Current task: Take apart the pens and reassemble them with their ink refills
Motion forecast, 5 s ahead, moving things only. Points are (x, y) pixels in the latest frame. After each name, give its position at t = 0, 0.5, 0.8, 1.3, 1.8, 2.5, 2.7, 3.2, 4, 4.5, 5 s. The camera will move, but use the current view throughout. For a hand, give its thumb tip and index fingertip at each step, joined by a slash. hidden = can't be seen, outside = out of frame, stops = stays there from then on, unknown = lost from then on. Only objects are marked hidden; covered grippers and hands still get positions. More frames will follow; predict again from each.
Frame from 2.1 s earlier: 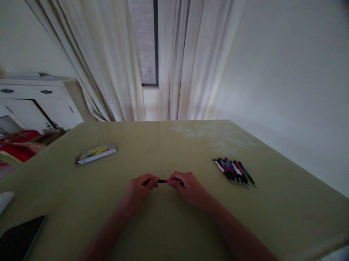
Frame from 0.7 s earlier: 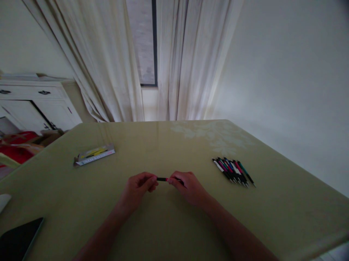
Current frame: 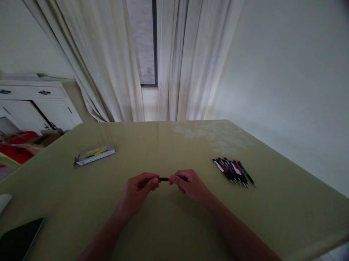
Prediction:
pink and black pen: (166, 179) (167, 178) (167, 177) (167, 178) (201, 159) hidden hidden hidden hidden hidden hidden
bunch of colored pens: (233, 171) (233, 171) (233, 171) (233, 171) (233, 171) (233, 171) (229, 169) (221, 166) (145, 194) (150, 175) (156, 176)
left hand: (157, 179)/(159, 178) (158, 180)/(160, 179) (160, 181)/(159, 180) (159, 182)/(159, 180) (161, 180)/(163, 175) (159, 176)/(162, 175) (158, 175)/(161, 174) (161, 177)/(164, 175) (153, 168)/(161, 169) (168, 188)/(171, 170) (167, 189)/(168, 170)
right hand: (170, 177)/(170, 186) (171, 173)/(171, 178) (174, 169)/(170, 164) (173, 169)/(170, 164) (204, 150)/(198, 155) (244, 166)/(247, 166) (225, 167)/(238, 162) (223, 169)/(221, 160) (160, 198)/(147, 178) (157, 177)/(156, 161) (153, 178)/(153, 169)

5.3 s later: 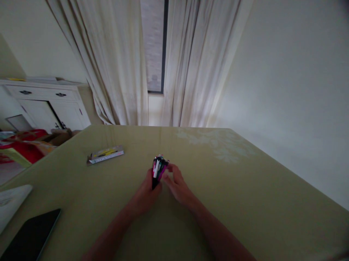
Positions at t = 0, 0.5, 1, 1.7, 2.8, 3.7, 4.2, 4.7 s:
bunch of colored pens: (158, 170) (115, 170) (116, 169) (113, 174) stops
white pen barrel with black clip: hidden hidden (129, 168) (173, 185) (179, 186) stops
black pen grip section: hidden hidden hidden (159, 190) (167, 187) (163, 188) (166, 190) (163, 190)
left hand: (158, 181)/(158, 168) (115, 176)/(107, 170) (123, 173)/(123, 164) (166, 189)/(167, 185) (165, 187)/(164, 193) stops
right hand: (164, 173)/(164, 166) (179, 165)/(181, 162) (182, 174)/(181, 174) (173, 185)/(171, 184) (175, 187)/(174, 188) stops

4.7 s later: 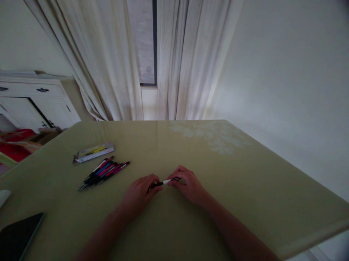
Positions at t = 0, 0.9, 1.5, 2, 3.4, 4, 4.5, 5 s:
white pen barrel with black clip: (171, 181) (170, 181) (169, 182) (170, 181) (186, 167) (189, 171) stops
black pen grip section: (156, 185) (160, 185) (160, 184) (155, 184) (151, 184) (155, 188) (149, 183) (154, 182)
thin ink refill: hidden hidden hidden hidden (161, 179) (166, 184) (180, 171) (178, 167)
right hand: (167, 183)/(167, 182) (169, 184)/(166, 181) (168, 184)/(166, 180) (168, 184)/(166, 180) (189, 168)/(184, 165) (176, 180)/(177, 171) (184, 174)/(181, 174) (183, 178)/(178, 174)

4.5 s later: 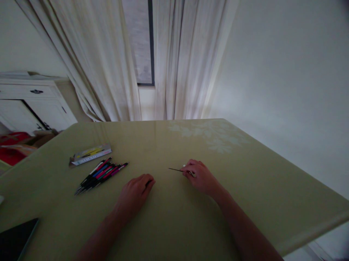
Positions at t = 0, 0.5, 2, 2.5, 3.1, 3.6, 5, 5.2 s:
black pen grip section: (148, 183) (153, 183) (171, 185) (175, 180) (175, 179) (169, 184) (185, 170) (183, 169)
thin ink refill: (179, 170) (177, 167) (158, 178) (161, 182) (162, 183) (158, 180) (161, 181) (161, 181)
left hand: (154, 181)/(153, 184) (156, 183)/(156, 185) (157, 188)/(160, 185) (155, 182)/(156, 181) (151, 184)/(161, 178) (159, 181)/(156, 180) (160, 190)/(165, 180) (160, 190)/(165, 181)
right hand: (183, 174)/(180, 174) (183, 177)/(177, 174) (159, 187)/(156, 189) (170, 181)/(168, 183) (171, 178)/(173, 179) (162, 185)/(161, 185) (186, 172)/(188, 174) (185, 173)/(188, 175)

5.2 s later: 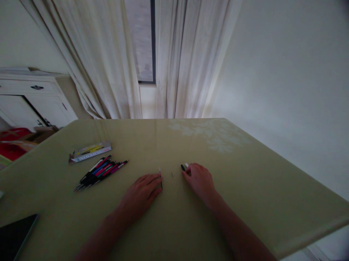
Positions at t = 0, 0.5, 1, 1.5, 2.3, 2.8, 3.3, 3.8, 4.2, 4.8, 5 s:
black pen grip section: (183, 168) (180, 171) (180, 171) (180, 171) (180, 171) (180, 171) (180, 171) (180, 171) (181, 171) (172, 174) (168, 176)
thin ink refill: (161, 180) (161, 178) (161, 178) (161, 176) (158, 178) (159, 181) (158, 184) (156, 186) (156, 181) (152, 175) (153, 173)
small metal spring: (172, 175) (172, 175) (172, 175) (172, 175) (167, 178) (166, 178) (165, 181) (165, 183) hidden hidden hidden
left hand: (160, 188)/(164, 180) (160, 188)/(163, 177) (155, 181)/(155, 184) (151, 187)/(166, 181) (157, 179)/(163, 177) (158, 181)/(166, 178) (159, 182)/(165, 182) (164, 186)/(165, 184) (161, 182)/(162, 181) (153, 172)/(153, 175) (154, 173)/(154, 176)
right hand: (185, 172)/(188, 174) (186, 165)/(189, 170) (194, 157)/(195, 164) (189, 159)/(190, 164) (168, 178)/(169, 178) (167, 179)/(167, 179) (167, 180)/(167, 182) (163, 186)/(164, 181) (178, 172)/(179, 171) (177, 179)/(173, 173) (173, 179)/(168, 175)

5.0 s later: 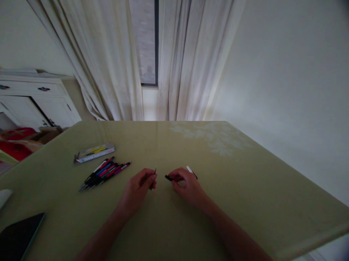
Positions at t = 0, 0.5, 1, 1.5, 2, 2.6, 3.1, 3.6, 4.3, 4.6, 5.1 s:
white pen barrel with black clip: (191, 172) (191, 172) (191, 172) (191, 172) (191, 172) (191, 170) (175, 176) (171, 182) (171, 182) (171, 185) (173, 182)
black pen grip section: (170, 178) (170, 178) (166, 180) (162, 178) (151, 186) (153, 184) (155, 184) (156, 187) (157, 187) (157, 188) (159, 182)
thin ink refill: (155, 175) (156, 182) (152, 184) (159, 183) (165, 183) (163, 179) (164, 180) hidden hidden hidden hidden
left hand: (156, 175)/(156, 178) (159, 180)/(160, 182) (159, 181)/(161, 183) (162, 183)/(163, 182) (162, 188)/(161, 187) (158, 184)/(161, 182) (159, 185)/(164, 183) (164, 186)/(167, 185) (165, 188)/(167, 187) (164, 188)/(166, 188) (160, 182)/(160, 179)
right hand: (174, 182)/(169, 177) (174, 179)/(167, 177) (171, 181)/(165, 179) (164, 186)/(165, 175) (166, 182)/(166, 185) (187, 169)/(188, 169) (171, 178)/(171, 179) (167, 185)/(168, 185) (167, 184)/(169, 188) (166, 187)/(167, 191) (168, 182)/(170, 187)

